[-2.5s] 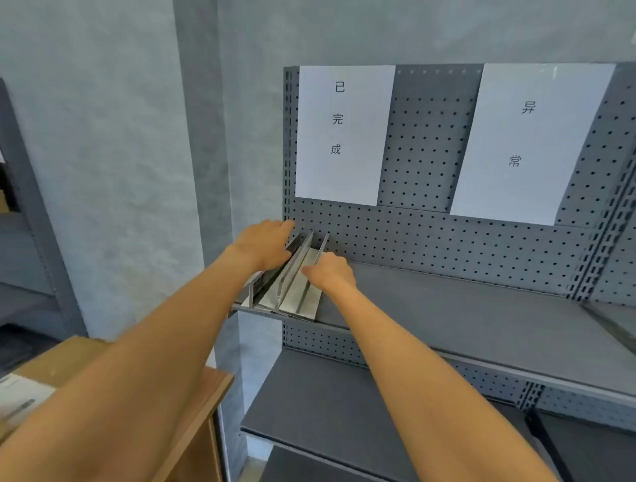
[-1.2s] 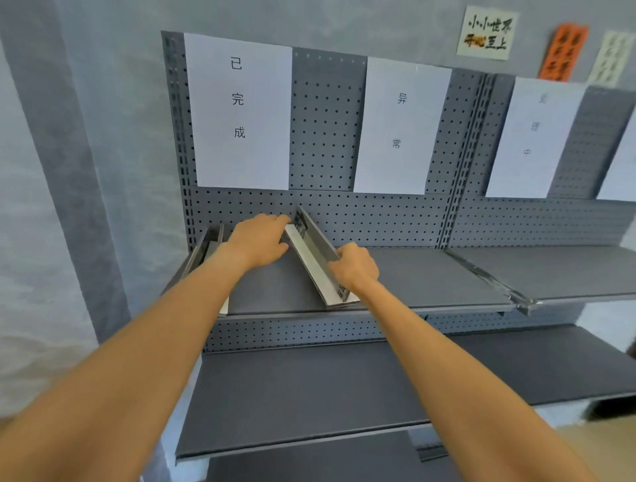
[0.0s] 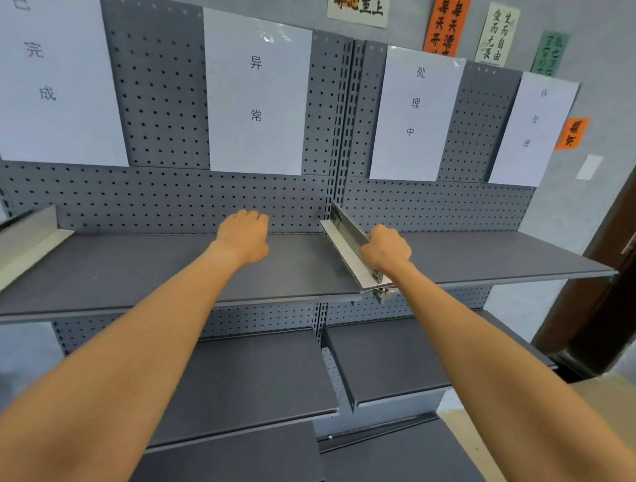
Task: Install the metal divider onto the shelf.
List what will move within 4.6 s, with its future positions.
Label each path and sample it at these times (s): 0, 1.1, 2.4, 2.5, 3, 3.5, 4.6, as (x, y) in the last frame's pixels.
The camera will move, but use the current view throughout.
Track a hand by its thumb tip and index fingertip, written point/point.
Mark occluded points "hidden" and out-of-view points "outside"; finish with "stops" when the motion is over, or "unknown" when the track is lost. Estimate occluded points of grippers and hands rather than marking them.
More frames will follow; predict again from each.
metal T-shaped shelf divider: (28, 244) (28, 244) (28, 244) (28, 244) (28, 244) (29, 262) (308, 216)
left hand: (262, 238)/(259, 225) (269, 240)/(269, 225) outside outside outside outside (236, 225)/(236, 200)
right hand: (376, 248)/(375, 246) (369, 256)/(368, 254) (137, 208)/(140, 192) (99, 215)/(105, 196) outside outside (328, 219)/(329, 219)

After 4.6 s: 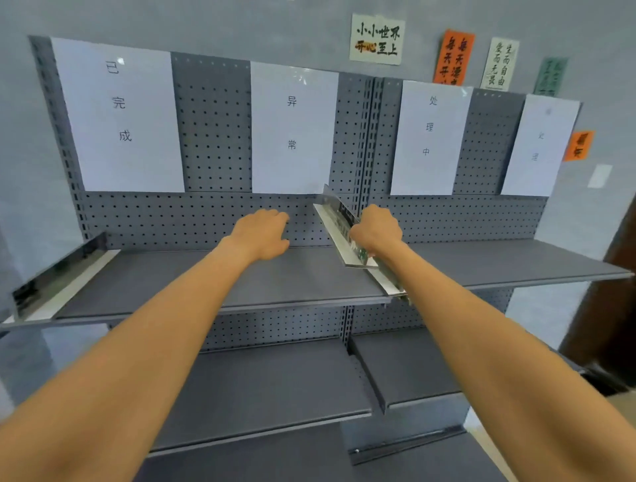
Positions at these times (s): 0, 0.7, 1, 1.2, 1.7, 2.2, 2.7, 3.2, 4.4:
metal T-shaped shelf divider: (342, 229) (481, 241) (499, 239) (504, 236) (505, 244) (500, 255) (495, 255) (495, 256) (484, 240)
left hand: (287, 237)/(284, 217) (430, 236)/(423, 218) (449, 230)/(443, 214) (453, 228)/(446, 216) (467, 240)/(457, 229) (478, 248)/(466, 236) (481, 251)/(468, 239) (487, 249)/(475, 238) (282, 255)/(265, 220)
right hand: (364, 230)/(367, 229) (516, 244)/(531, 247) (533, 243)/(542, 242) (536, 239)/(544, 239) (544, 247)/(552, 245) (546, 255)/(557, 255) (543, 254)/(550, 256) (537, 253)/(548, 254) (349, 234)/(338, 205)

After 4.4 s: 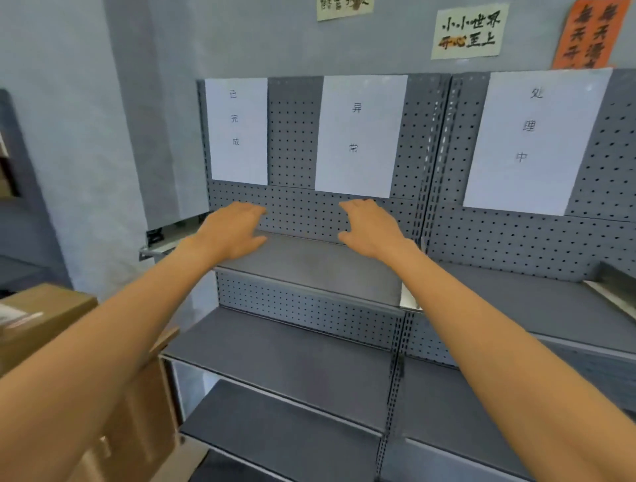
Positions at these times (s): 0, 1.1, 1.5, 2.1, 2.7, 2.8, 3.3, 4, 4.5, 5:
metal T-shaped shelf divider: (174, 237) (174, 237) (174, 237) (170, 230) (168, 230) (170, 227) (231, 229) (254, 240) (253, 245) (245, 242)
left hand: (267, 235)/(266, 205) (145, 214)/(147, 197) (139, 214)/(143, 198) (132, 214)/(141, 201) (139, 225)/(147, 216) (144, 225)/(152, 214) (190, 224)/(200, 210) (219, 232)/(230, 218) (225, 236)/(235, 224) (218, 233)/(228, 219)
right hand: (343, 230)/(343, 202) (217, 211)/(219, 196) (202, 213)/(209, 200) (149, 224)/(165, 230) (172, 233)/(164, 231) (176, 235)/(168, 230) (229, 240)/(235, 244) (261, 249)/(255, 241) (258, 253)/(257, 251) (257, 251)/(249, 247)

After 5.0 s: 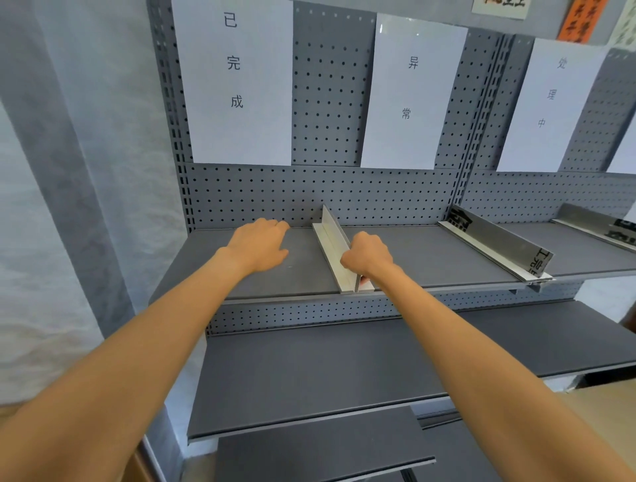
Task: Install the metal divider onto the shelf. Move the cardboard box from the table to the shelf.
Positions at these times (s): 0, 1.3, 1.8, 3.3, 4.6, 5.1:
metal T-shaped shelf divider: (338, 250) (347, 250) (347, 250) (365, 262) stops
left hand: (286, 246)/(285, 222) (293, 243)/(288, 222) (294, 245)/(290, 221) (194, 227)/(178, 191) unknown
right hand: (357, 259)/(357, 256) (359, 256)/(362, 254) (359, 257)/(361, 253) (293, 208)/(287, 173) outside outside

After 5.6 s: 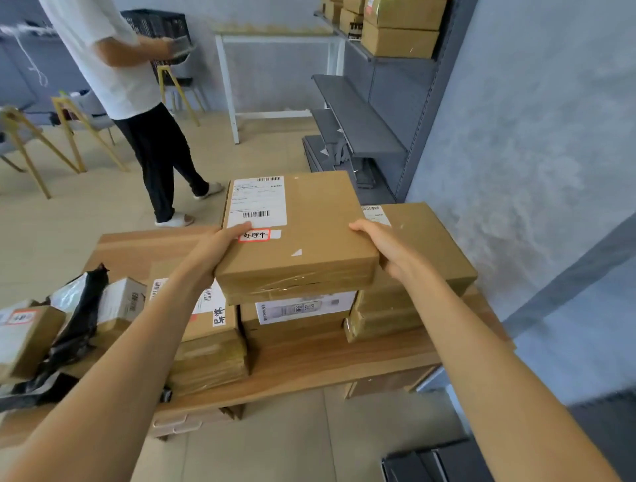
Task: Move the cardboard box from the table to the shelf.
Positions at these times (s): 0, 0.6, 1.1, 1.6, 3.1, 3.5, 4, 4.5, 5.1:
flat brown cardboard box with shipping label: (295, 234) (297, 230) (328, 166) (467, 123) hidden hidden hidden hidden hidden
left hand: (253, 225)/(251, 231) (256, 223)/(260, 230) (276, 167)/(277, 163) (395, 100)/(387, 105) unknown
right hand: (346, 227)/(346, 231) (341, 224)/(346, 228) (389, 172)/(400, 173) (575, 125)/(566, 144) unknown

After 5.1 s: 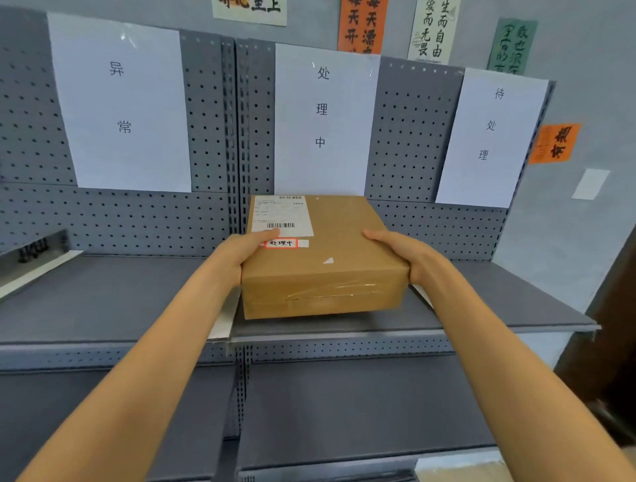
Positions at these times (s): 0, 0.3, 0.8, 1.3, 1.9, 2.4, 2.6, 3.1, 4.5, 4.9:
flat brown cardboard box with shipping label: (320, 254) (321, 263) (314, 266) (309, 264) (304, 270) (305, 271) (305, 271) (297, 267) (297, 267) hidden
left hand: (283, 234)/(277, 240) (291, 243)/(265, 242) (284, 244)/(253, 239) (281, 240)/(261, 245) (278, 245)/(251, 248) (277, 246)/(247, 243) (275, 244)/(256, 244) (274, 211)/(264, 193) unknown
right hand: (360, 232)/(364, 246) (361, 242)/(364, 254) (351, 247)/(355, 257) (345, 244)/(349, 255) (340, 250)/(346, 261) (338, 249)/(346, 260) (340, 239)/(360, 243) (341, 213)/(347, 191) outside unknown

